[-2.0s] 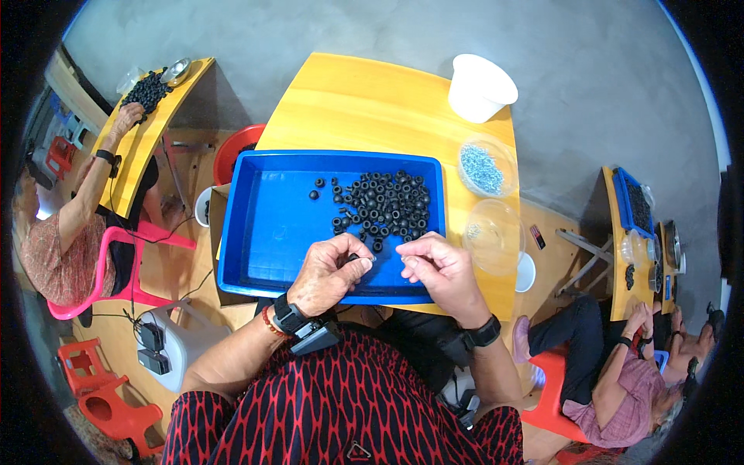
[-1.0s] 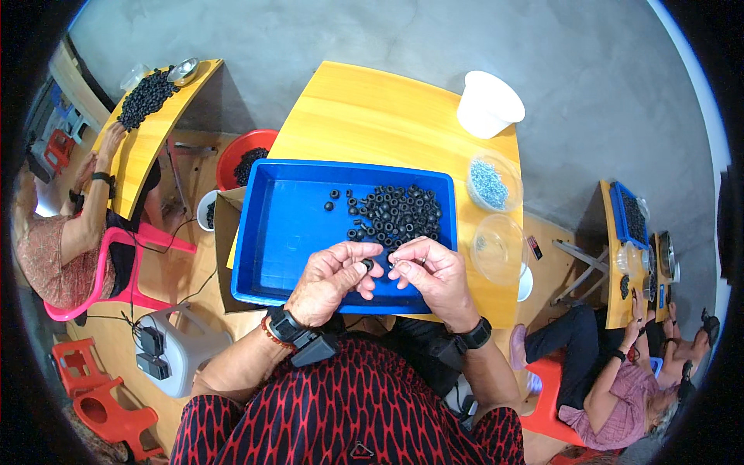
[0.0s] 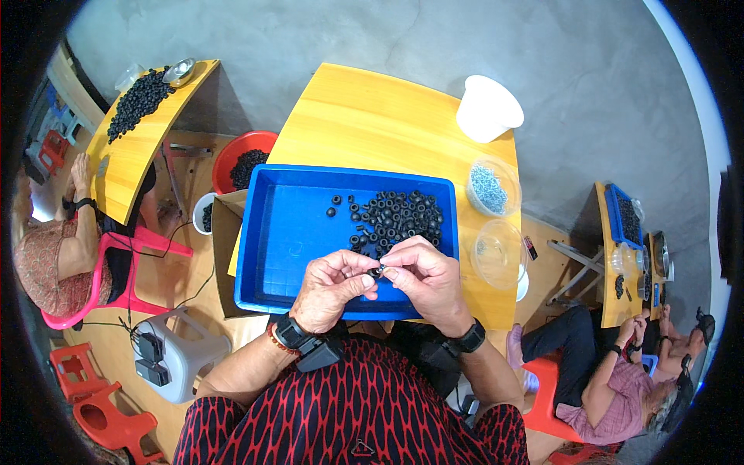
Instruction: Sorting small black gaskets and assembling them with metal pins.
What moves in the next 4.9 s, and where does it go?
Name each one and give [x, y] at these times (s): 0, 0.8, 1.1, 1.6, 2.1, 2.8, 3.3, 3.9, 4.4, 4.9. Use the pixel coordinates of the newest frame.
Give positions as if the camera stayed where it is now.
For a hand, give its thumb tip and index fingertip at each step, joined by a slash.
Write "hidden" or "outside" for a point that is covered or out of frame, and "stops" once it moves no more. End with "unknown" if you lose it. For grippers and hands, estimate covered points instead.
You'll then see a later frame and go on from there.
black round gasket: [374, 273] [355, 261] [323, 248] [329, 249] [351, 260] [358, 258] stops
small black cylindrical insert: hidden hidden hidden hidden [362, 255] [375, 267] [376, 263] [373, 261] [368, 259] hidden
left hand: [371, 280]/[370, 265] [352, 262]/[351, 255] [318, 248]/[318, 241] [323, 249]/[324, 242] [344, 262]/[346, 252] [351, 258]/[355, 251] [350, 258]/[356, 252] [350, 259]/[357, 253] [354, 264]/[359, 255] [359, 265]/[358, 259]
right hand: [388, 271]/[387, 263] [408, 252]/[403, 234] [389, 252]/[384, 245] [372, 263]/[374, 256] [362, 269]/[367, 256] [374, 275]/[370, 258] [383, 264]/[378, 259] [378, 266]/[374, 254] [377, 260]/[373, 255] [374, 262]/[369, 258]

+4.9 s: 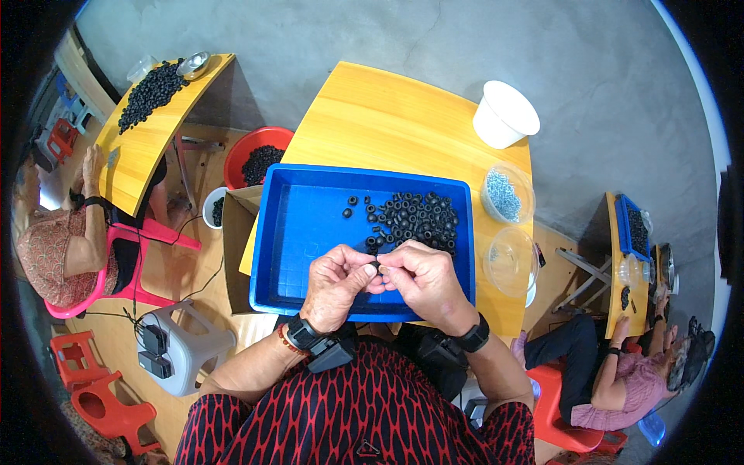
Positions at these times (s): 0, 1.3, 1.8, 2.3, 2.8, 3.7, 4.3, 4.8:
black round gasket: [375, 266] [381, 274] [384, 271] [377, 271] [289, 252] hidden hidden hidden
left hand: [373, 267]/[372, 262] [373, 269]/[376, 268] [381, 271]/[382, 271] [379, 272]/[377, 274] [292, 258]/[283, 246] [240, 273]/[238, 269] [348, 259]/[348, 247] [364, 256]/[365, 243]
right hand: [389, 265]/[383, 261] [372, 290]/[385, 266] [378, 285]/[392, 269] [376, 286]/[384, 268] [421, 261]/[418, 254] [422, 268]/[419, 265] [430, 292]/[426, 284] [435, 298]/[432, 292]

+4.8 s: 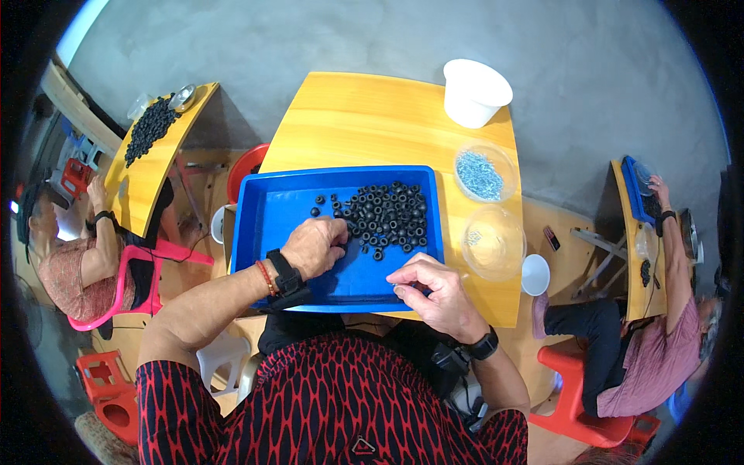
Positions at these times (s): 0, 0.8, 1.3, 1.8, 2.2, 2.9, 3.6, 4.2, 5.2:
black round gasket: hidden [340, 265] [339, 262] [336, 263] [329, 258] [322, 252] [332, 257] [337, 262] [337, 264]
left hand: [339, 252]/[339, 239] [336, 266]/[332, 257] [339, 265]/[335, 258] [335, 265]/[331, 260] [329, 261]/[326, 253] [319, 256]/[319, 247] [329, 260]/[331, 251] [334, 264]/[336, 257] [337, 265]/[337, 260]
right hand: [401, 287]/[396, 281] [358, 262]/[350, 256] [347, 258]/[341, 251] [349, 264]/[343, 256] [369, 249]/[363, 232] [375, 252]/[375, 255] [353, 248]/[347, 243] [343, 252]/[343, 250] [342, 260]/[344, 258]

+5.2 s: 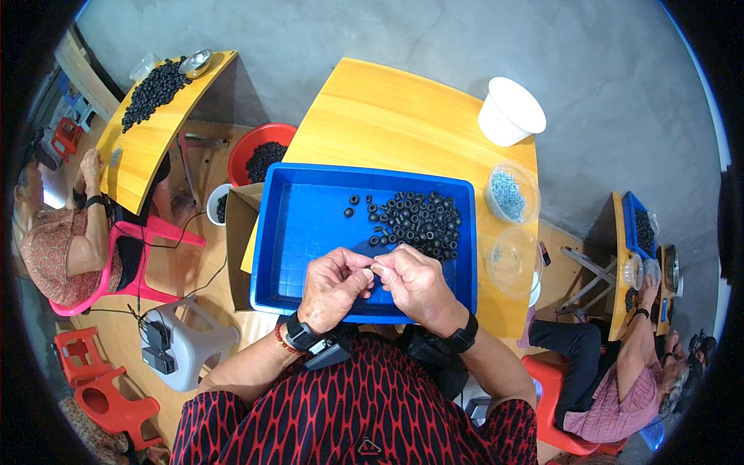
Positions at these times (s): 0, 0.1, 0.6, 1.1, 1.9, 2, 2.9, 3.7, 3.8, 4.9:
right hand: [380, 268]/[382, 266] [385, 270]/[382, 265] [385, 272]/[387, 267] [392, 274]/[394, 274] [387, 277]/[387, 273] [389, 278]/[387, 273] [368, 292]/[379, 270] [378, 284]/[384, 262] stops

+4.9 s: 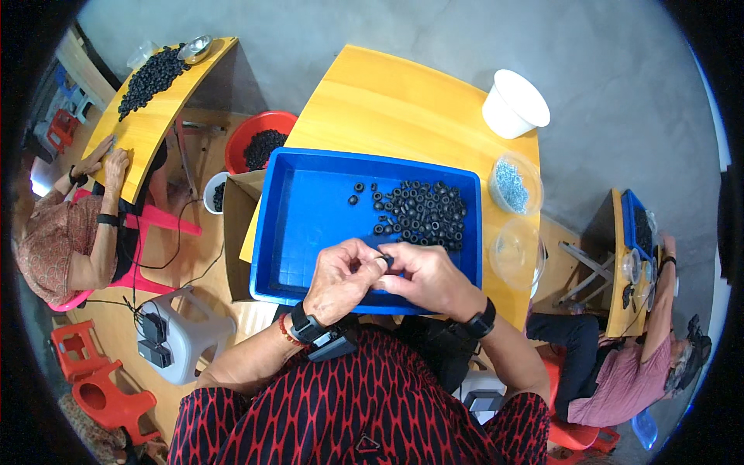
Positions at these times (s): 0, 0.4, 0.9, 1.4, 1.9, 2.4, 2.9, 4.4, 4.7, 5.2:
black round gasket: [385, 260] [218, 222] hidden hidden hidden hidden hidden hidden hidden hidden
black round gasket: hidden hidden [385, 250] [399, 285] [394, 268] [395, 270] [395, 268] [398, 264] [403, 267] [406, 268]
clear plastic bowl of metal pins: [517, 252] [517, 252] [517, 252] [517, 252] [517, 252] [497, 263] [498, 260] [513, 261] stops
small metal pin: hidden hidden hidden hidden hidden hidden hidden [461, 268] [422, 267] [414, 266]
left hand: [380, 262]/[378, 265] [223, 228]/[214, 222] [226, 236]/[219, 224] [399, 291]/[401, 276] [395, 273]/[393, 265] [395, 274]/[392, 267] [397, 274]/[393, 267] [397, 270]/[397, 260] [402, 270]/[402, 258] [405, 274]/[402, 264]
right hand: [383, 273]/[389, 252] [391, 235]/[388, 226] [388, 259]/[387, 250] [409, 287]/[402, 289] [540, 243]/[544, 235] [528, 258]/[529, 245] [524, 259]/[526, 246] [468, 268]/[462, 265] [432, 269]/[424, 255] [424, 266]/[419, 250]

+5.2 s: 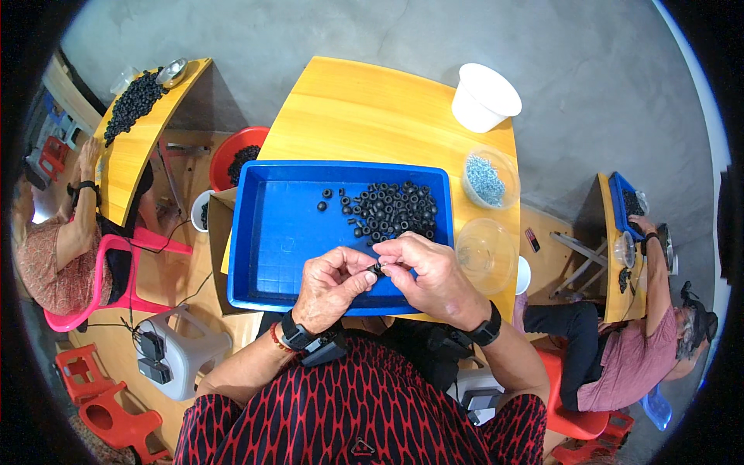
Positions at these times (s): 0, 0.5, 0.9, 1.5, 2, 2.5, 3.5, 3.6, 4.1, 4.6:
black round gasket: [374, 270] [370, 268] [371, 269] [373, 270] [370, 268] [369, 266] [320, 247] [323, 248] [365, 260] [365, 262]
left hand: [374, 276]/[371, 266] [369, 272]/[366, 265] [369, 272]/[369, 263] [371, 271]/[370, 265] [371, 271]/[369, 264] [369, 268]/[368, 263] [320, 249]/[318, 244] [322, 250]/[320, 245] [363, 262]/[363, 257] [366, 264]/[365, 259]
right hand: [390, 266]/[382, 250] [386, 271]/[376, 253] [385, 272]/[383, 254] [394, 274]/[386, 266] [381, 264]/[379, 259] [384, 269]/[383, 267] [376, 242]/[372, 238] [377, 241]/[373, 238] [411, 258]/[404, 252] [390, 264]/[385, 257]

